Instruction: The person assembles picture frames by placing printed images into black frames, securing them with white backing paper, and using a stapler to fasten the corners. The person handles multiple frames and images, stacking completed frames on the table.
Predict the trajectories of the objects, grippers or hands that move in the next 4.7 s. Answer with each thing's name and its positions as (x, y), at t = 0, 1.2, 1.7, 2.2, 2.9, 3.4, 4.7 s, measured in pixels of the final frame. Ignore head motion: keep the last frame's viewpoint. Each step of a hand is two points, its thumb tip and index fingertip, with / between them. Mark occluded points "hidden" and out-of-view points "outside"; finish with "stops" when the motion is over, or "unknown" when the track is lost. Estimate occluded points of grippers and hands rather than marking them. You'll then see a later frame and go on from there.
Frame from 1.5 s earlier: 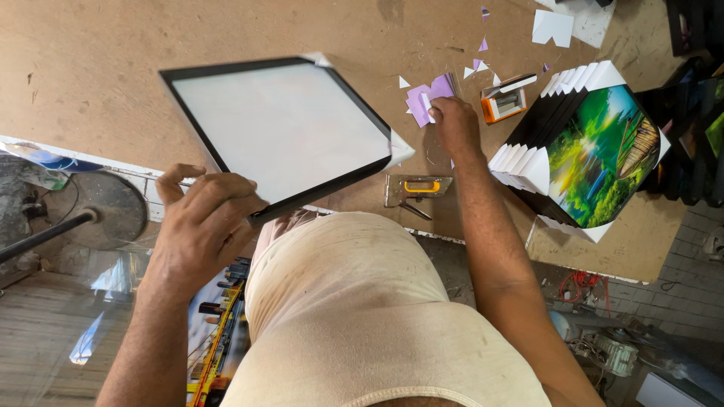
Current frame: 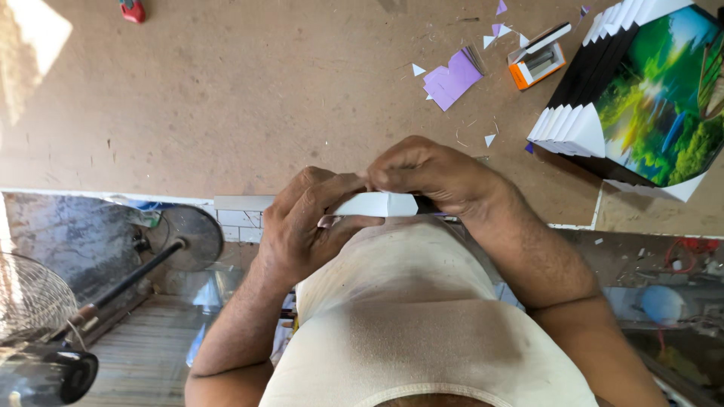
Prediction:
black frame with tropical pier picture: (390, 207) (306, 133) (305, 138) (310, 140) (317, 182) (317, 182) (309, 123)
metal staple gun with yellow grip: hidden (409, 177) (404, 185) (434, 205) (434, 205) (434, 205) (444, 186)
white notched paper corner piece: (379, 205) (393, 160) (384, 168) (394, 166) (415, 207) hidden (344, 44)
white notched paper corner piece: hidden hidden hidden (455, 84) (477, 92) (396, 154) (389, 155)
left hand: (374, 221)/(359, 185) (399, 179)/(388, 168) (380, 192)/(377, 169) (287, 224)/(287, 214) (372, 185)/(355, 138) (367, 172)/(333, 148) (392, 172)/(389, 162)
right hand: (375, 178)/(371, 199) (414, 187)/(432, 186) (411, 190)/(435, 191) (442, 107)/(459, 95) (483, 141)/(491, 124) (414, 167)/(422, 149) (445, 204)/(457, 192)

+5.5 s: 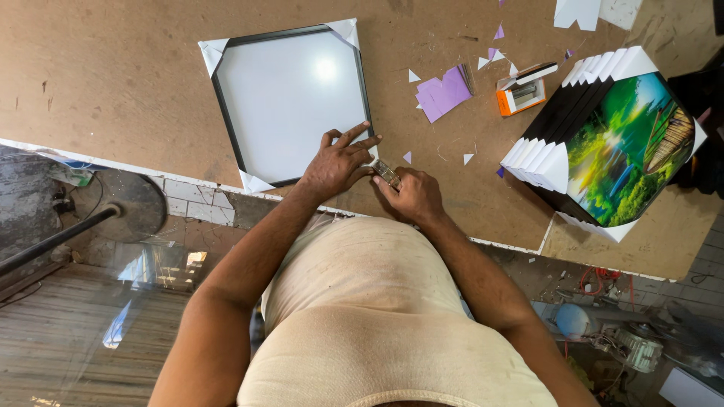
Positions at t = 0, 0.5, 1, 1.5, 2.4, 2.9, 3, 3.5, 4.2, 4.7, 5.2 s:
black frame with tropical pier picture: (292, 107) (329, 98) (616, 158) (708, 171) (674, 191) (673, 166) stops
black frame with cottage picture: hidden hidden hidden hidden hidden outside outside (385, 78) (369, 130) (375, 116) (398, 129)
metal staple gun with yellow grip: (387, 174) (458, 198) (470, 201) (483, 205) stops
white notched paper corner piece: (345, 31) (400, 24) outside outside (674, 263) (665, 240) stops
white notched paper corner piece: (371, 153) (402, 155) outside outside outside outside stops
white notched paper corner piece: (577, 14) (577, 14) (577, 14) (577, 14) (577, 14) (577, 14) (577, 14) (577, 14) (524, 12) (478, 29) (474, 102)
left hand: (373, 175)/(366, 163) (332, 175)/(322, 167) (533, 150)/(523, 123) (594, 169)/(605, 121) (635, 130)/(601, 114) outside outside (346, 83)/(318, 70) (330, 115)/(306, 116) (361, 113)/(331, 106) (422, 163)/(383, 115)
right hand: (376, 181)/(396, 185) (446, 195)/(465, 195) (634, 248)/(616, 214) (664, 232)/(677, 223) (584, 272)/(589, 266) (598, 285)/(610, 284) (607, 286)/(618, 286) (619, 173)/(633, 164) (498, 51)/(512, 44) (466, 56)/(493, 48) (509, 107)/(544, 55)

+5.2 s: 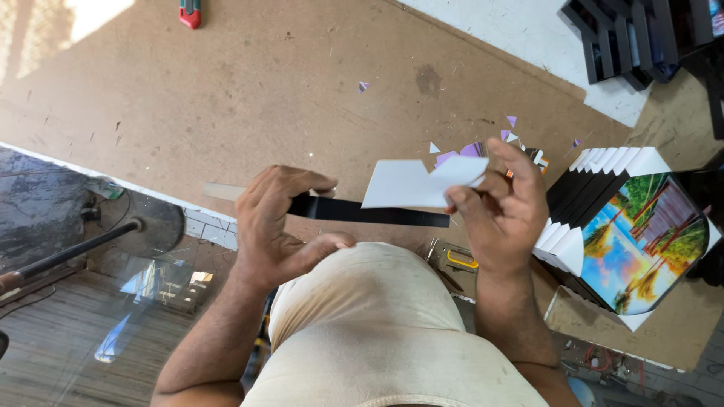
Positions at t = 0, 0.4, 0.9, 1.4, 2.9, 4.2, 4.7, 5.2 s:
black frame with cottage picture: (334, 206) (327, 237) (349, 239) (357, 218) (331, 231) (340, 176) (336, 168) (335, 167)
metal staple gun with yellow grip: (456, 260) (456, 260) (456, 260) (456, 260) (456, 260) (468, 268) (436, 244) (427, 248)
white notched paper corner piece: (421, 183) (392, 258) (392, 279) hidden hidden (456, 353) hidden hidden
left hand: (353, 242)/(323, 191) (365, 252)/(359, 234) (383, 253)/(380, 236) (352, 230)/(345, 189) (385, 234)/(377, 186) (396, 242)/(399, 230) (407, 233)/(400, 220) (401, 233)/(397, 214)
right hand: (455, 191)/(489, 147) (419, 269)/(438, 241) (380, 310)/(391, 306) (480, 321)/(492, 311) (420, 236)/(433, 222) (439, 281)/(456, 260) (423, 246)/(439, 248) (411, 239)/(431, 244)

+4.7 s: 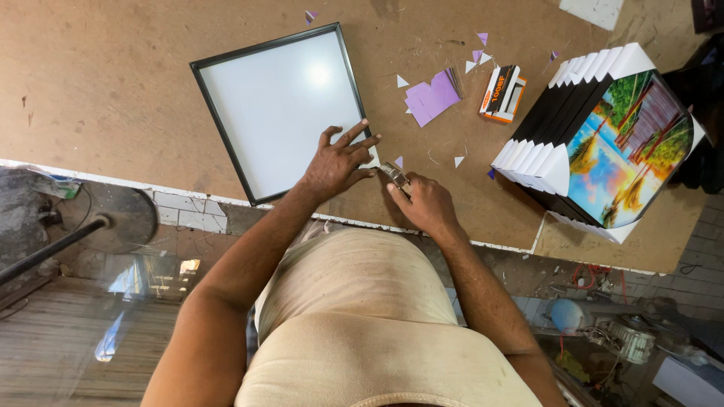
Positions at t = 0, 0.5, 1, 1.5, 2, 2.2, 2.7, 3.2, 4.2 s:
black frame with cottage picture: (283, 113) (282, 112) (263, 137) (289, 170) (266, 169) (256, 174) (303, 173) (286, 150) (281, 119)
metal staple gun with yellow grip: (397, 179) (382, 181) (399, 208) (399, 208) (399, 208) (399, 208) (399, 208) (413, 191) (382, 176)
white notched paper corner piece: (371, 156) (370, 154) (344, 181) (396, 164) hidden hidden hidden (402, 115) (325, 39)
white notched paper corner piece: hidden hidden (423, 96) (437, 79) (353, 147) (345, 152) (365, 182) (358, 144) (365, 158)
left hand: (372, 176)/(363, 163) (366, 177)/(360, 157) (238, 220)/(238, 208) (263, 184)/(246, 157) (337, 168)/(315, 112) (330, 165)/(300, 123) (346, 202)/(338, 172) (348, 174)/(347, 143) (369, 178)/(360, 165)
right hand: (391, 187)/(409, 187) (376, 182)/(399, 184) (404, 120)/(424, 106) (457, 96)/(459, 93) (381, 161)/(398, 140) (380, 165)/(391, 150) (375, 172)/(375, 167) (412, 167)/(426, 154) (374, 183)/(394, 188)

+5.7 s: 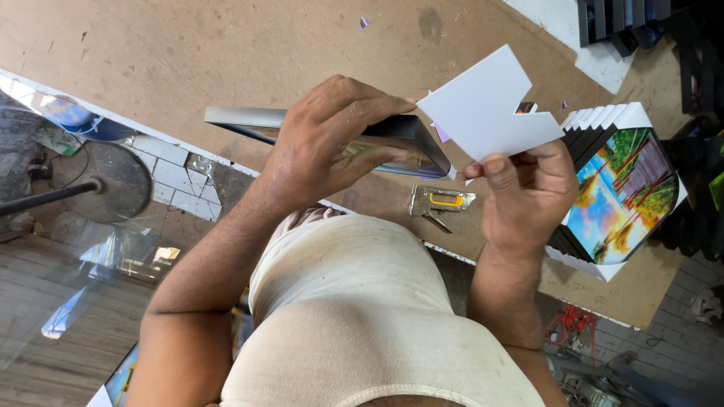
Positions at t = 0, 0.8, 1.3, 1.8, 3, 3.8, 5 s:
black frame with cottage picture: (339, 141) (322, 137) (333, 154) (324, 106) (328, 100) (342, 125) (349, 149)
metal staple gun with yellow grip: (441, 201) (441, 201) (434, 203) (431, 204) (447, 189) (449, 177) hidden
white notched paper corner piece: hidden hidden hidden (259, 45) (263, 40) (223, 97) (248, 94)
white notched paper corner piece: (451, 172) (436, 175) (400, 88) (382, 45) (387, 39) hidden hidden
white notched paper corner piece: (486, 110) (396, 143) (380, 168) (391, 164) (393, 159) (455, 157) hidden
white notched paper corner piece: hidden hidden hidden hidden hidden (492, 75) (398, 176)
left hand: (400, 160)/(402, 104) (372, 151)/(355, 132) (379, 180)/(386, 142) (391, 178)/(388, 166) (295, 187)/(289, 167) (387, 149)/(388, 102) (391, 185)/(410, 146)
right hand: (492, 158)/(502, 146) (404, 166)/(422, 145) (397, 135)/(398, 158) (424, 224)/(439, 208) (436, 175)/(456, 175) (518, 111)/(514, 108) (402, 145)/(389, 159)

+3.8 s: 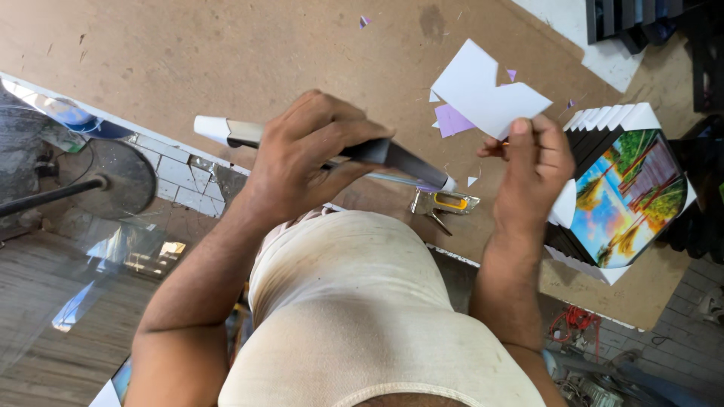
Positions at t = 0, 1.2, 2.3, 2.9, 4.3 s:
black frame with cottage picture: (334, 153) (364, 175) (314, 109) (342, 99) (652, 226)
metal staple gun with yellow grip: (443, 203) hidden (388, 194) (420, 209) (440, 231)
white notched paper corner piece: (212, 129) (225, 122) (259, 182) (270, 168) (609, 140)
white notched paper corner piece: hidden hidden (245, 53) (274, 40) (538, 220)
white notched paper corner piece: (449, 183) hidden (369, 56) (392, 51) (587, 282)
white notched paper corner piece: (486, 93) (392, 200) (376, 172) (386, 169) (658, 213)
left hand: (380, 174)/(380, 130) (384, 210)/(403, 171) (375, 190)/(366, 177) (351, 189)/(351, 162) (511, 223)/(531, 196)
right hand: (513, 129)/(509, 126) (396, 167)/(383, 179) (382, 199)/(400, 205) (411, 211)/(432, 213) (568, 284)/(576, 284)

